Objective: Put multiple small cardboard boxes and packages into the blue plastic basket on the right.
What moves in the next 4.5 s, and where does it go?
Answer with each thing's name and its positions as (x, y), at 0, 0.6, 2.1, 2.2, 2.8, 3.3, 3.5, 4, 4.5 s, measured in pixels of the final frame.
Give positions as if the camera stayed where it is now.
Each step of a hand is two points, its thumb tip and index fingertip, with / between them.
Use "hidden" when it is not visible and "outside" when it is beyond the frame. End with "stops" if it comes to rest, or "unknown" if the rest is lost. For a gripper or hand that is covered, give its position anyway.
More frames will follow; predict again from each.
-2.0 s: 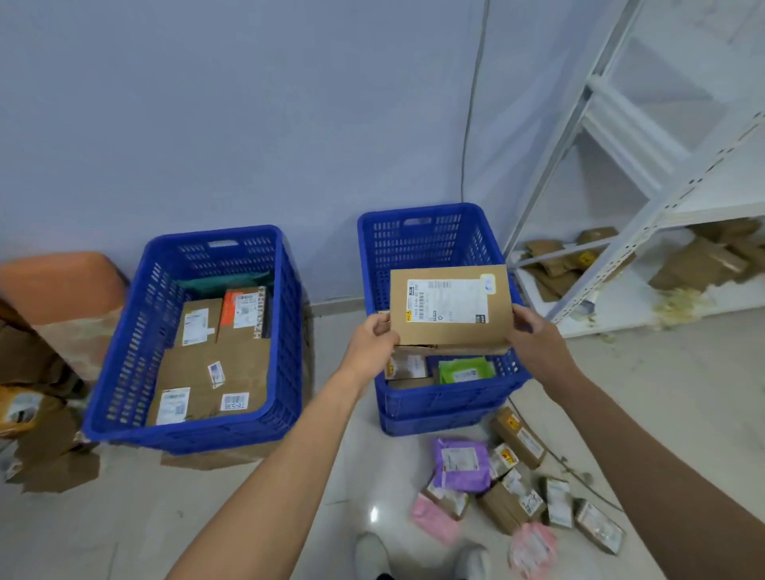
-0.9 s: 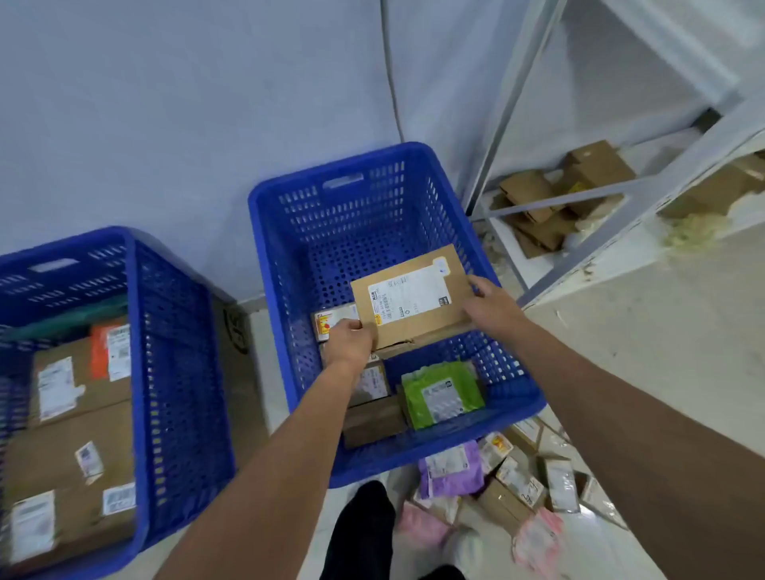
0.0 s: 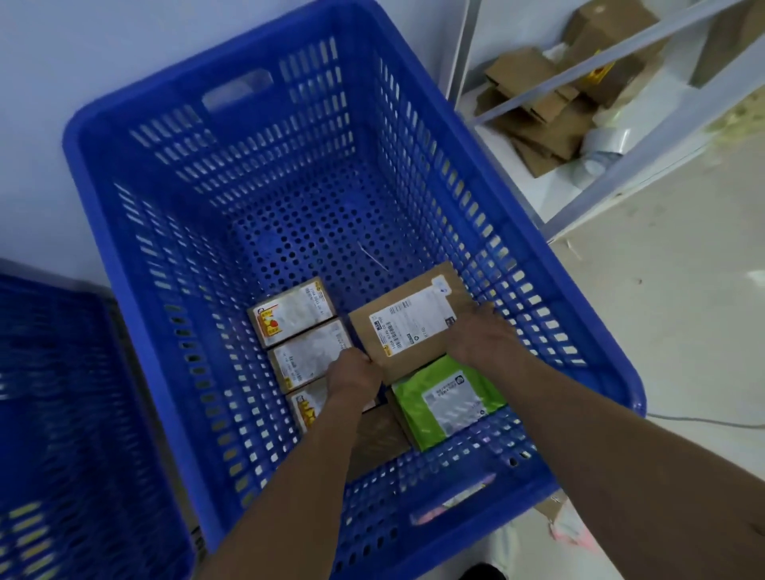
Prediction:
plain taped cardboard box: (535, 490) (535, 490) (535, 490) (535, 490) (536, 489) (582, 571) outside outside hidden
left hand: (372, 363)/(373, 374) (417, 436)/(414, 454) outside outside (526, 500)/(513, 481) outside/(541, 570) outside outside unknown
right hand: (457, 332)/(476, 301) (500, 465)/(519, 408) outside outside (547, 520)/(555, 504) outside/(598, 568) outside outside unknown

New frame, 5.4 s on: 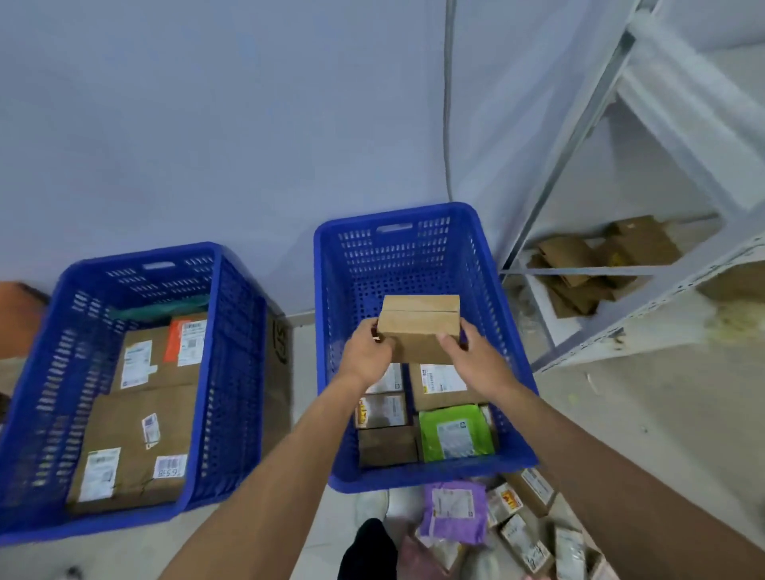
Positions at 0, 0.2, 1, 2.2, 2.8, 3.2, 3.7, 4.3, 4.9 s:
plain taped cardboard box: (418, 326) (408, 301) (423, 341) stops
purple mailer bag: (454, 511) (454, 511) (454, 511) (454, 511) (454, 511) (454, 511) (457, 515) (464, 539) outside
left hand: (389, 338)/(388, 322) (383, 302)/(382, 297) (412, 343)/(408, 341) (418, 526)/(435, 538) outside outside (436, 516)/(424, 510) (440, 548)/(440, 545) outside
right hand: (437, 327)/(447, 314) (428, 298)/(438, 291) (441, 345)/(450, 335) (527, 546)/(527, 496) outside outside (471, 522)/(475, 538) (487, 549)/(487, 553) outside

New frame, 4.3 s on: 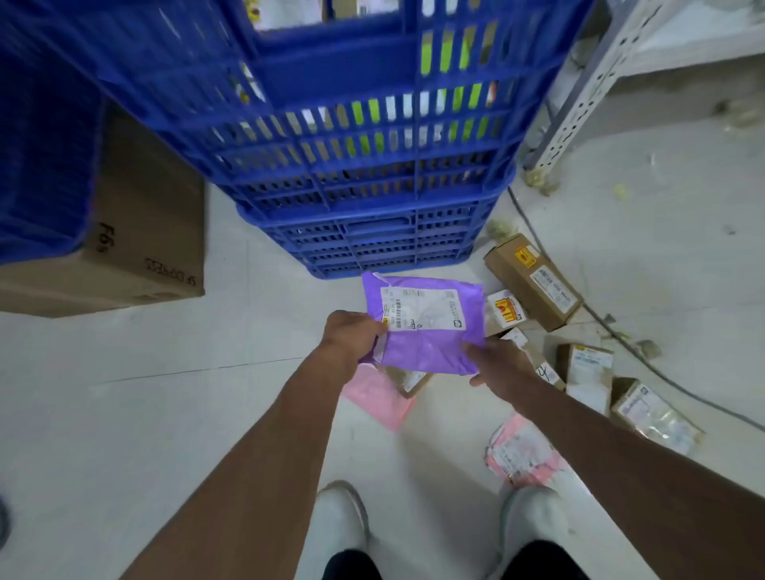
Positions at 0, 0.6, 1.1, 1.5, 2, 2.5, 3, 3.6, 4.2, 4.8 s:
purple mailer bag: (424, 323) hidden hidden hidden hidden outside (412, 0) stops

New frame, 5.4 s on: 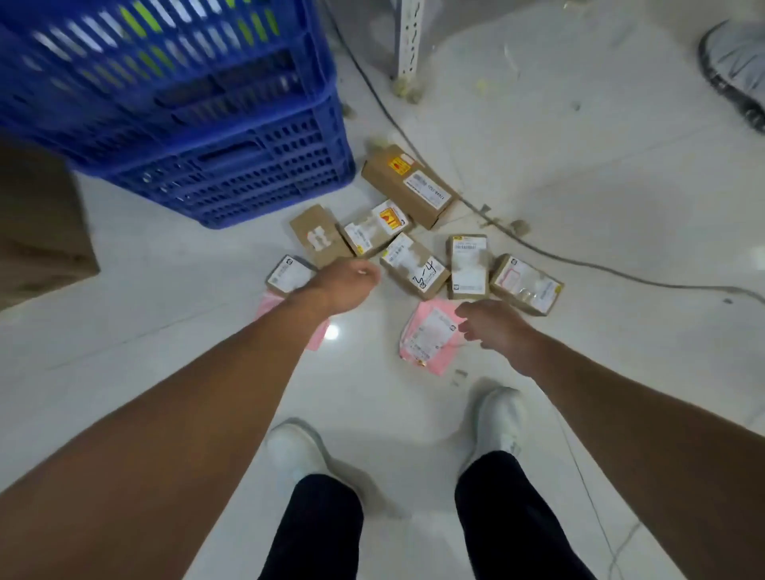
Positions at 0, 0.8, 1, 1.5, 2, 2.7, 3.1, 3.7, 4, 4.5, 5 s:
small box marked 3-4: (415, 264) (419, 263) (404, 227) hidden hidden hidden outside outside outside outside outside
left hand: (381, 277)/(388, 281) (372, 258)/(384, 258) (343, 237)/(355, 218) unknown
right hand: (460, 317)/(458, 319) (440, 275)/(438, 282) (445, 243)/(443, 257) unknown

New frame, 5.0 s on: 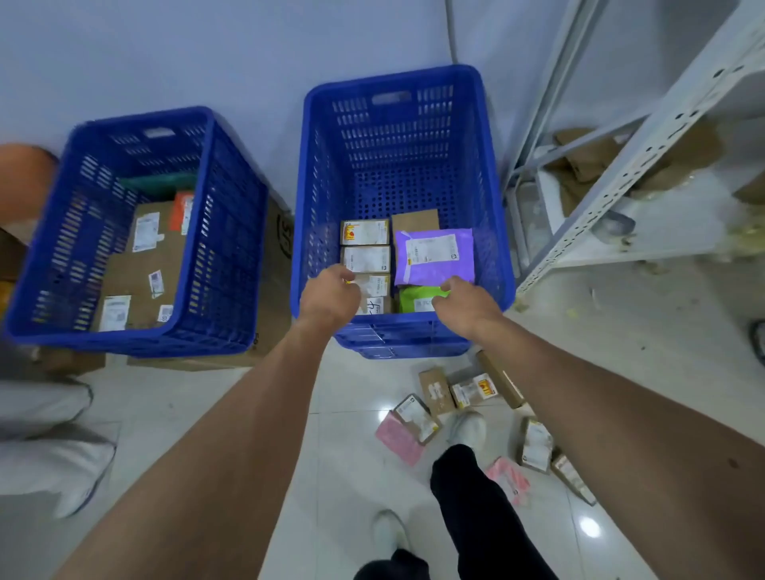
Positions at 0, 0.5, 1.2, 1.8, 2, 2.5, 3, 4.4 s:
small glossy taped box with label: (416, 419) (416, 419) (416, 419) (415, 422) (417, 425) (434, 458) (404, 526) (371, 216)
left hand: (347, 284)/(352, 275) (343, 410)/(349, 409) (391, 436)/(391, 424) (403, 424)/(401, 413) (394, 421)/(398, 411) (399, 472)/(404, 450) outside/(363, 539) (344, 232)/(338, 203)
right hand: (437, 297)/(444, 290) (458, 428)/(461, 429) (443, 459)/(446, 462) (437, 416)/(429, 425) (439, 422)/(427, 429) (474, 447)/(455, 453) (490, 506)/(445, 500) (405, 200)/(404, 202)

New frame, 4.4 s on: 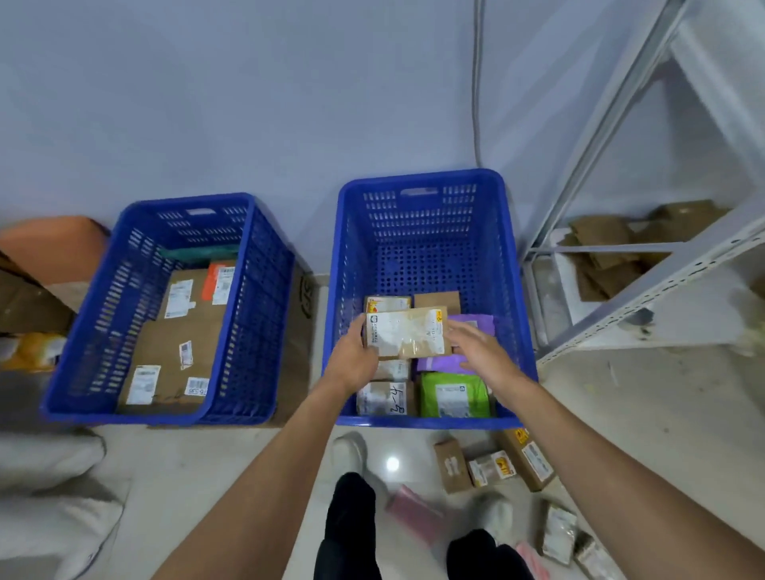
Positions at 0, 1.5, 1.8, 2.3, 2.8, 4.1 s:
small glossy taped box with label: (406, 332) (390, 354) stops
left hand: (381, 350)/(375, 318) (384, 349)/(383, 333) (399, 365)/(398, 349) (396, 487)/(403, 473) outside (538, 560)/(540, 546)
right hand: (440, 329)/(437, 323) (449, 350)/(460, 362) (483, 370)/(496, 380) (538, 543)/(547, 541) outside (558, 547)/(556, 538)

